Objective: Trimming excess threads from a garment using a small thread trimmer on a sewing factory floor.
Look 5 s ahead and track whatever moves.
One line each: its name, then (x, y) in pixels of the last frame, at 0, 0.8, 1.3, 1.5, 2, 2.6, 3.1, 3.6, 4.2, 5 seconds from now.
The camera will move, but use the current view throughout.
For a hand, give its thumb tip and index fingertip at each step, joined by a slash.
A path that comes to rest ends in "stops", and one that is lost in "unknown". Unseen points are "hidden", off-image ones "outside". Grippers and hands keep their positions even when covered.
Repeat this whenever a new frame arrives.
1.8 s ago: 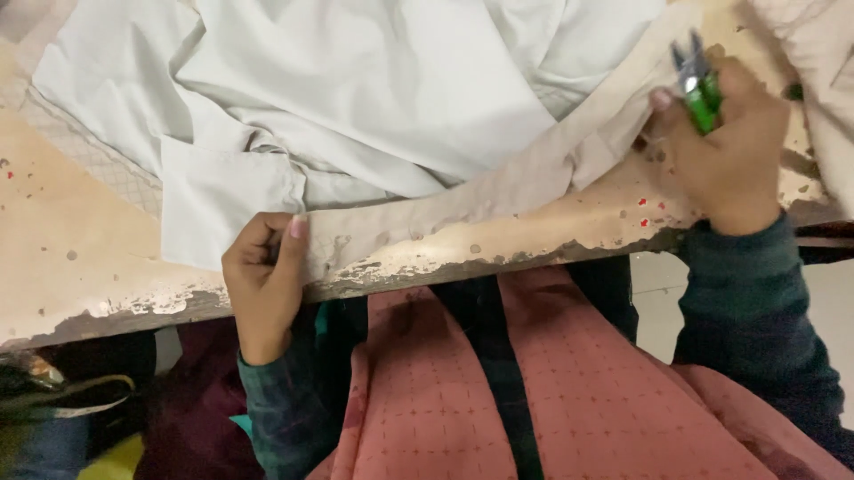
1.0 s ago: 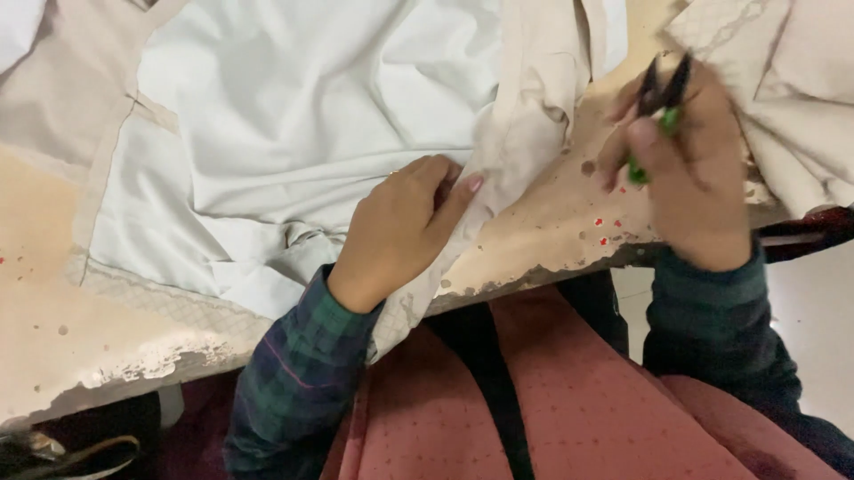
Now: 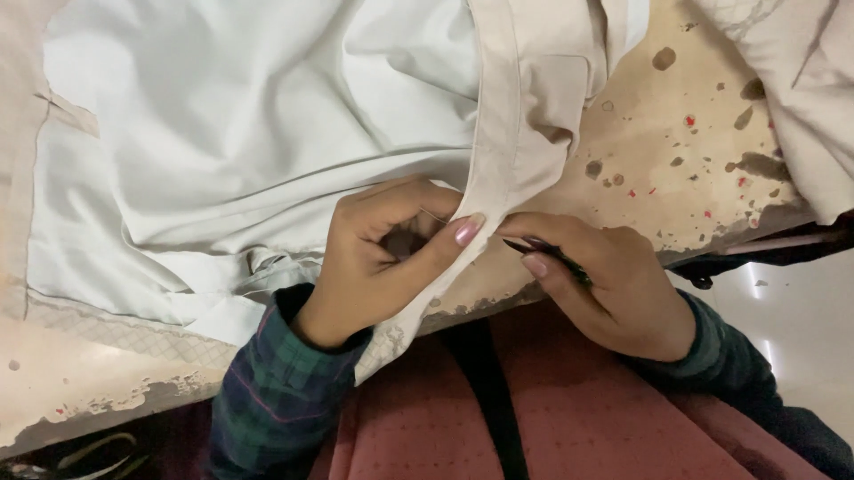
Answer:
beige garment with white lining: (314, 133) (314, 129) (311, 132) (312, 131) (309, 132) (310, 134) (310, 136) (311, 139) (308, 143) (301, 146)
green-handled thread snips: (547, 252) (543, 235) (542, 234) (540, 236) (554, 244) (532, 248) (532, 248) (517, 270) (568, 259) (518, 275)
left hand: (474, 223)/(477, 227) (477, 224)/(493, 203) (476, 221)/(491, 217) (477, 220)/(491, 220) (478, 220)/(484, 225) (481, 225)/(488, 220) (481, 224)/(487, 224) (481, 222)/(489, 231) (475, 221)/(491, 218) (474, 222)/(482, 216)
right hand: (535, 261)/(507, 228) (537, 246)/(522, 216) (536, 241)/(520, 218) (535, 242)/(517, 223) (536, 247)/(518, 225) (532, 259)/(509, 230) (530, 255)/(508, 231) (518, 260)/(503, 246) (504, 239)/(509, 225) (512, 278)/(496, 261)

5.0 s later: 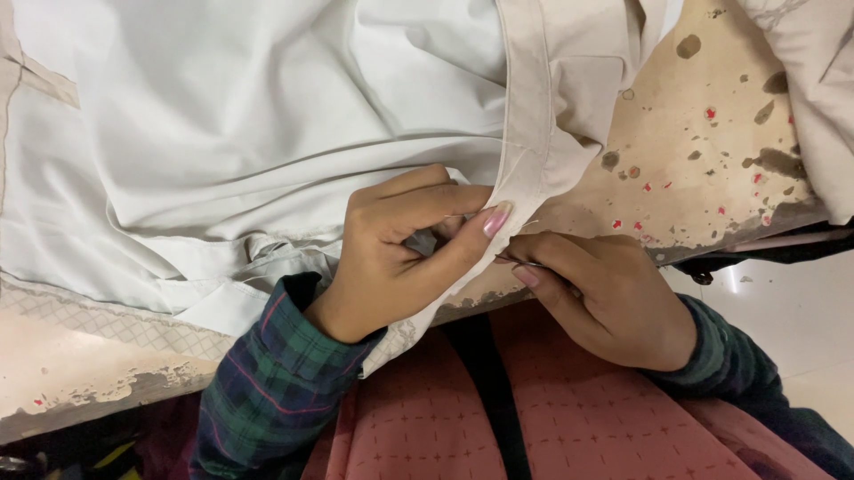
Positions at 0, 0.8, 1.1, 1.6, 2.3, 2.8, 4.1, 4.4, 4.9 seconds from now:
green-handled thread snips: (534, 268) (581, 245) (603, 234) (576, 244) (518, 272) (517, 271) (510, 333) (587, 187) (599, 119)
left hand: (499, 211)/(507, 205) (503, 212)/(507, 202) (502, 210)/(508, 203) (509, 217)/(510, 215) (500, 212)/(502, 210) (500, 212)/(504, 208) (496, 202)/(499, 196) (496, 212)/(507, 190) (444, 216)/(404, 259)
right hand: (528, 272)/(510, 253) (552, 252)/(537, 249) (536, 232)/(564, 206) (563, 209)/(561, 217) (525, 282)/(504, 262) (523, 280)/(502, 263) (474, 318)/(467, 324) (532, 190)/(550, 131) (551, 111)/(551, 98)

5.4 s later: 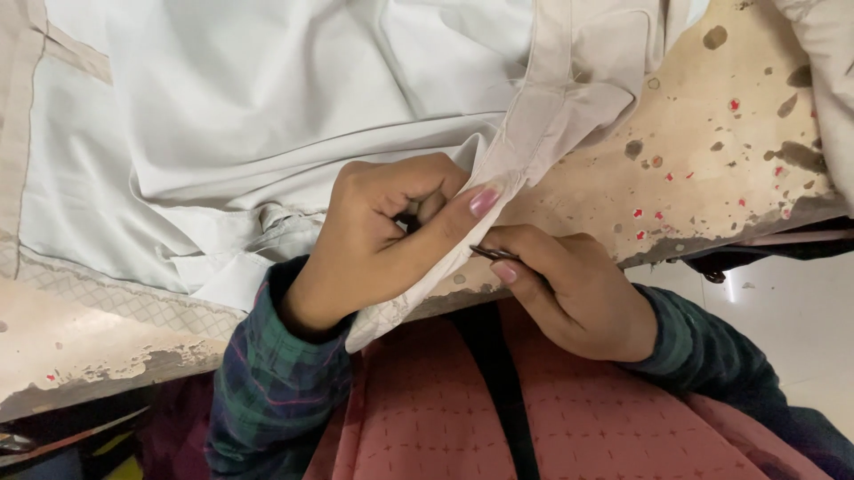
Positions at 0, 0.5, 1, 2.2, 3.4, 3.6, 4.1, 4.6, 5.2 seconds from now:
green-handled thread snips: (499, 255) (492, 255) (492, 255) (522, 253) (518, 251) (516, 252) (514, 252) (513, 249) (585, 230)
right hand: (507, 268)/(484, 245) (502, 267)/(478, 246) (502, 266)/(474, 244) (527, 263)/(500, 246) (522, 260)/(497, 240) (521, 261)/(498, 239) (520, 261)/(500, 241) (521, 257)/(498, 235) (581, 232)/(546, 231)

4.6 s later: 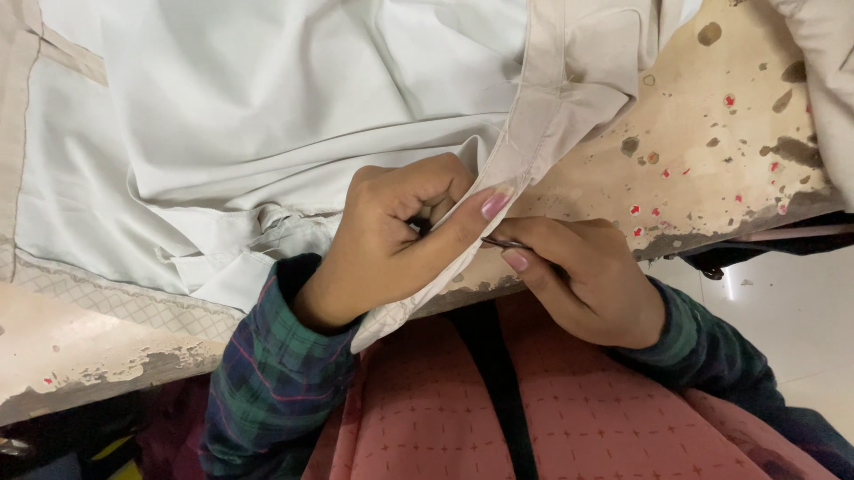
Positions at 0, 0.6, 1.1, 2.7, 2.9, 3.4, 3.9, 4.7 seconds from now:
beige garment with white lining: (332, 113) (338, 111) (338, 107) (334, 119) (336, 126) (377, 97) stops
green-handled thread snips: (510, 245) (582, 225) (571, 247) (610, 195) (622, 173) (588, 217) (567, 218) (569, 215)
left hand: (496, 195)/(446, 234) (496, 189)/(444, 233) (492, 186)/(448, 230) (492, 190)/(476, 228) (509, 211)/(474, 238) (538, 168)/(559, 159) (546, 180)/(516, 226) (547, 181)/(502, 234)
right hand: (518, 253)/(495, 232) (577, 227)/(542, 227) (522, 247)/(521, 241) (564, 188)/(587, 123) (559, 159)/(568, 137) (616, 231)/(567, 200) (579, 230)/(545, 217) (580, 226)/(554, 221)

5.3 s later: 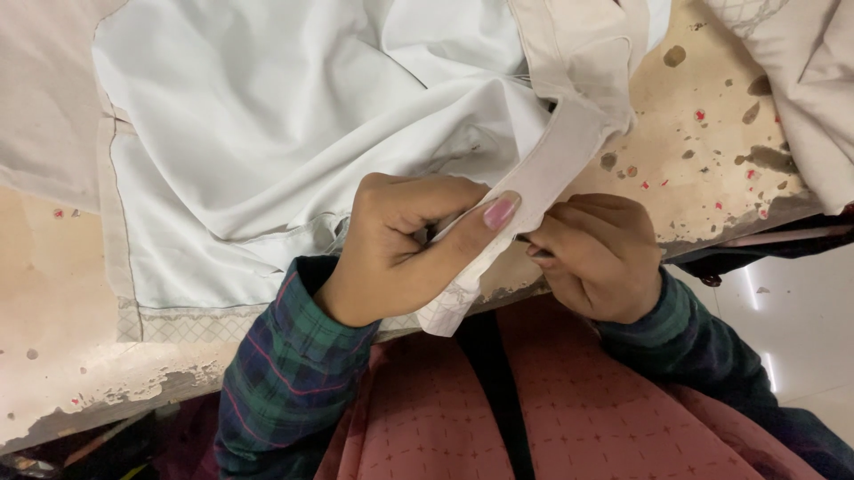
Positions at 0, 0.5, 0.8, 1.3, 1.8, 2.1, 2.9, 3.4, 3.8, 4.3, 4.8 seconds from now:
green-handled thread snips: (536, 248) (572, 245) (562, 237) (510, 272) (506, 270) (508, 268) (521, 263) (522, 261) (524, 260) (632, 227) (595, 226)
left hand: (509, 203)/(485, 251) (502, 187)/(507, 220) (508, 187)/(493, 237) (510, 185)/(451, 247) (511, 186)/(450, 244) (511, 187)/(448, 245) (518, 190)/(476, 243) (519, 192)/(490, 241) (523, 194)/(475, 244) (522, 190)/(452, 246) (523, 194)/(481, 247)
right hand: (541, 249)/(527, 228) (510, 274)/(525, 239) (506, 235)/(526, 225) (520, 285)/(502, 264) (517, 282)/(502, 258) (519, 280)/(503, 258) (528, 272)/(506, 253) (529, 271)/(508, 252) (530, 269)/(510, 257) (598, 221)/(613, 207) (541, 219)/(556, 212)

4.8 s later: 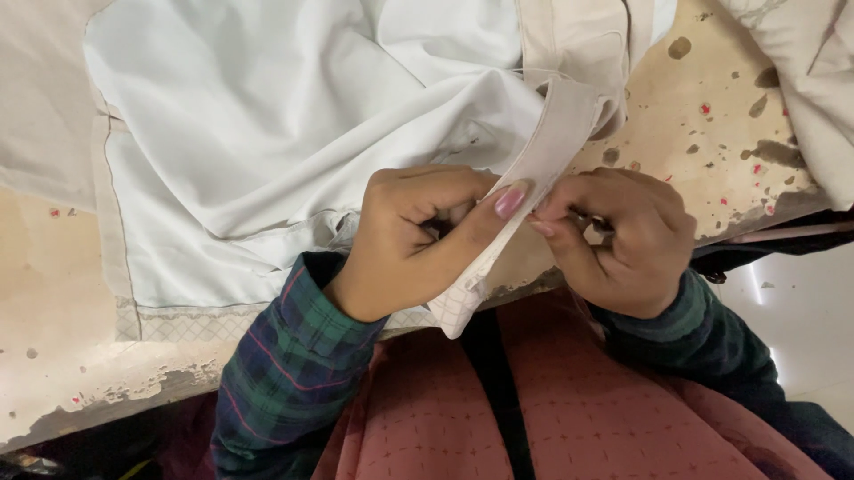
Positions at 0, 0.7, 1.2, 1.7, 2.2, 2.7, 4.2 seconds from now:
green-handled thread snips: (595, 224) (782, 113) (600, 259) (602, 229) (626, 211) (612, 212) (613, 218)
left hand: (519, 193)/(478, 248) (515, 188)/(452, 243) (517, 185)/(469, 239) (514, 189)/(476, 239) (512, 189)/(491, 240) (510, 188)/(476, 243) (423, 183)/(527, 190)
right hand: (540, 217)/(556, 210) (727, 104)/(753, 66) (533, 251)/(540, 246) (560, 223)/(572, 244) (548, 198)/(576, 204) (568, 188)/(575, 196) (542, 203)/(632, 205)

